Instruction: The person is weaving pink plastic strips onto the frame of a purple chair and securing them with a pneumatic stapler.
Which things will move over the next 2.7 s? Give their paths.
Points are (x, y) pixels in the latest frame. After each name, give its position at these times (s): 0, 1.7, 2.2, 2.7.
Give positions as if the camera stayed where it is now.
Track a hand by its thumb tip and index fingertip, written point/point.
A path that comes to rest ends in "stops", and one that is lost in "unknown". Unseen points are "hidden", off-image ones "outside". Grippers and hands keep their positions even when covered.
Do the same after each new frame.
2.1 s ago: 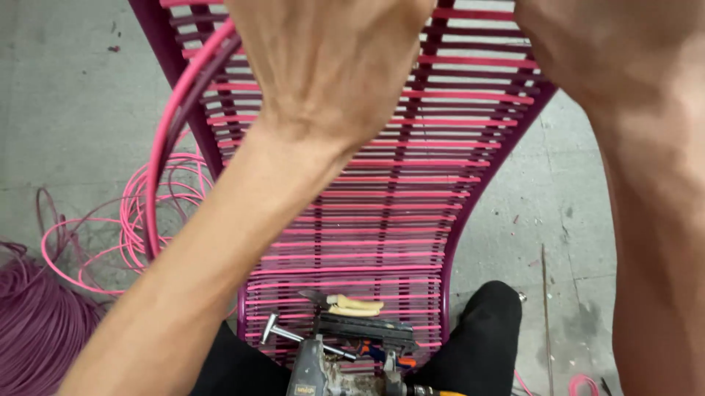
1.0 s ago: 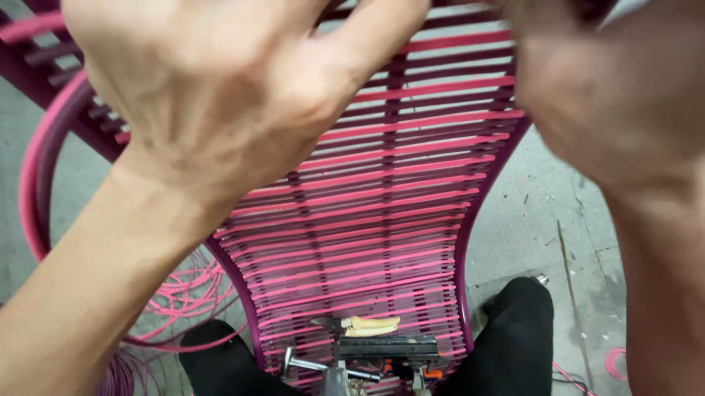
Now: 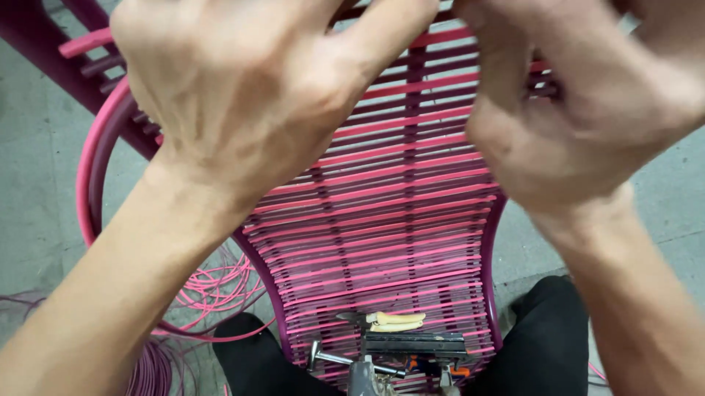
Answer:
grey pneumatic stapler: (399, 365) hidden hidden (572, 261)
bunch of pink and purple plastic strips: (99, 143) (20, 145) (19, 113) (23, 137)
left hand: (321, 30)/outside outside outside outside/(337, 15)

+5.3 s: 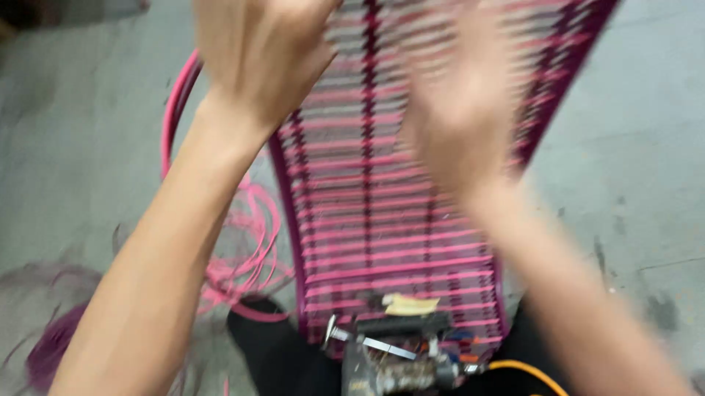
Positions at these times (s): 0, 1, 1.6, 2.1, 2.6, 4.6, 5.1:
grey pneumatic stapler: (391, 358) (391, 358) (391, 358) (396, 354) hidden (379, 356) (350, 329)
bunch of pink and purple plastic strips: (176, 99) (118, 108) (133, 97) (134, 92) (123, 114) (130, 135) (156, 121)
left hand: (302, 17)/(316, 15) (285, 36)/(325, 34) (287, 33)/(321, 27) (294, 24)/(323, 22) (325, 5)/(307, 34) (301, 32)/(321, 27) (290, 9)/(273, 12)
right hand: (416, 106)/(384, 93) (461, 32)/(398, 12) (413, 198)/(377, 167) (394, 371)/(373, 342) unknown

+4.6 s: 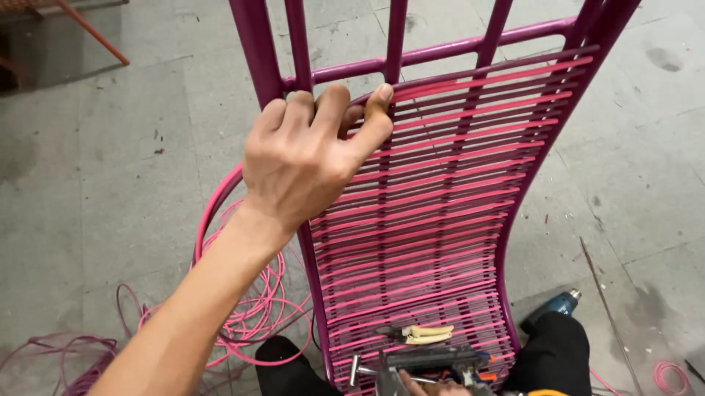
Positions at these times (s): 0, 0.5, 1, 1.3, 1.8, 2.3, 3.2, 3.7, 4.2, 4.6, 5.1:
grey pneumatic stapler: (419, 372) (400, 344) stops
bunch of pink and purple plastic strips: (216, 204) (240, 190) (218, 217) (207, 215) (187, 200) (205, 289) (210, 286) (198, 289) (194, 285) (190, 280) (201, 291)
left hand: (354, 103)/(370, 98) (345, 87)/(331, 91) (331, 98)/(306, 106) (292, 105)/(273, 104) (269, 116)/(310, 86) (265, 117)/(301, 91) (268, 125)/(306, 83) unknown
right hand: outside/(412, 378) (414, 347)/(402, 333) (409, 94)/(380, 77) (375, 87)/(354, 81) (395, 67)/(401, 84) (391, 74)/(379, 91) (357, 114)/(338, 72) (353, 118)/(339, 88) unknown

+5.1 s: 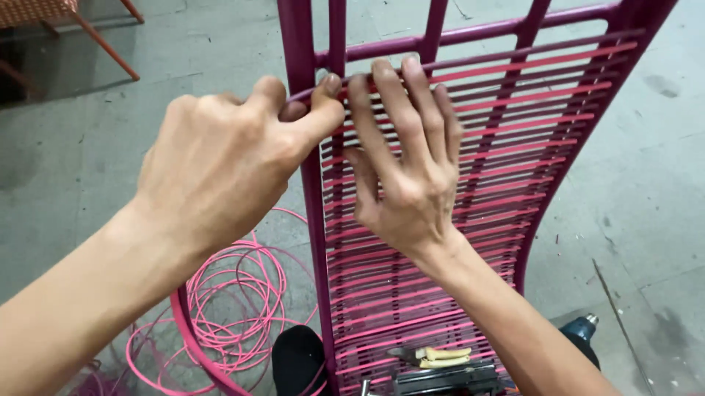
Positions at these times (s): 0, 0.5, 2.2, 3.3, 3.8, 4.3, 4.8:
grey pneumatic stapler: (443, 381) (443, 381) hidden (417, 220) (453, 210) (424, 393) outside
bunch of pink and purple plastic strips: (185, 324) (197, 337) (187, 342) (178, 340) (195, 361) (199, 376) (204, 364)
left hand: (291, 130)/(315, 101) (298, 126)/(328, 85) (300, 121)/(325, 84) (300, 124)/(316, 96) (304, 128)/(326, 94) (298, 115)/(324, 78) (299, 104)/(320, 61)
right hand: (350, 143)/(354, 92) (365, 171)/(361, 124) unknown

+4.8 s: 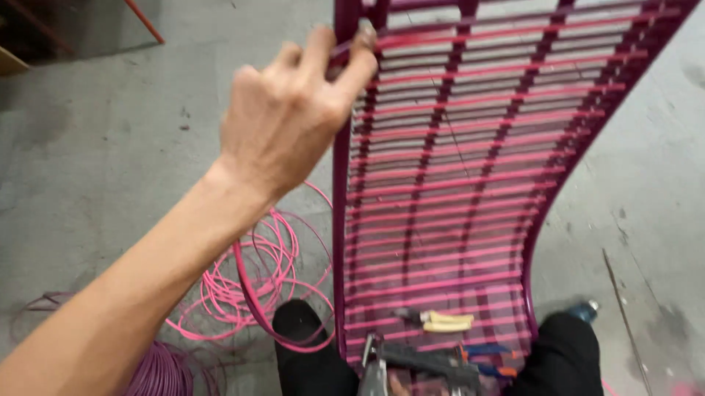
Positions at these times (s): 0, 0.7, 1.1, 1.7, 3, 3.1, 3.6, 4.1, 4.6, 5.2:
cream-handled cutting shears: (437, 320) (436, 323) (431, 228) (363, 127) (411, 284) (424, 307) (461, 339) stops
bunch of pink and purple plastic strips: (247, 288) (251, 296) (233, 299) (226, 278) (279, 273) (285, 276) (298, 300) (421, 96) (477, 101) (495, 121)
left hand: (338, 73)/(361, 34) (350, 76)/(354, 23) (319, 59)/(318, 35) (308, 46)/(306, 36) (367, 24)/(344, 15) (356, 25)/(334, 21) (360, 35)/(341, 19) (391, 125)/(391, 140) (464, 106)/(464, 110) (457, 142)/(475, 126)

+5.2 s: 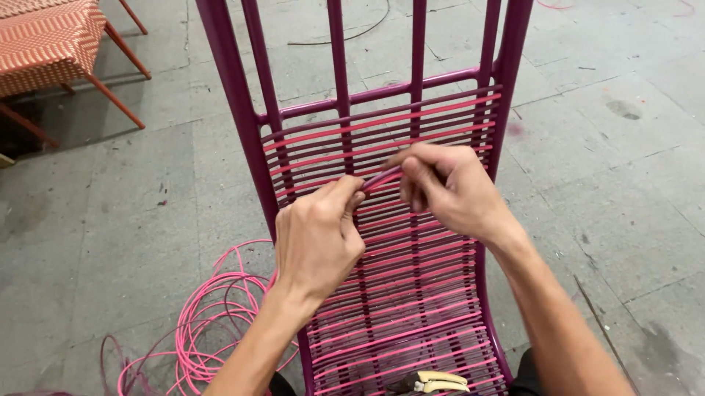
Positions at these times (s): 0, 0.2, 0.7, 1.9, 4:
bunch of pink and purple plastic strips: (380, 179) (387, 208) (293, 211) (327, 180) (333, 191)
left hand: (349, 200)/(360, 186) (338, 221)/(361, 209) (384, 144)/(404, 115) (429, 97)/(452, 85) (438, 107)/(456, 100)
right hand: (406, 164)/(391, 168) (438, 202)/(424, 213) (466, 114)/(454, 120) (492, 81)/(491, 68) unknown

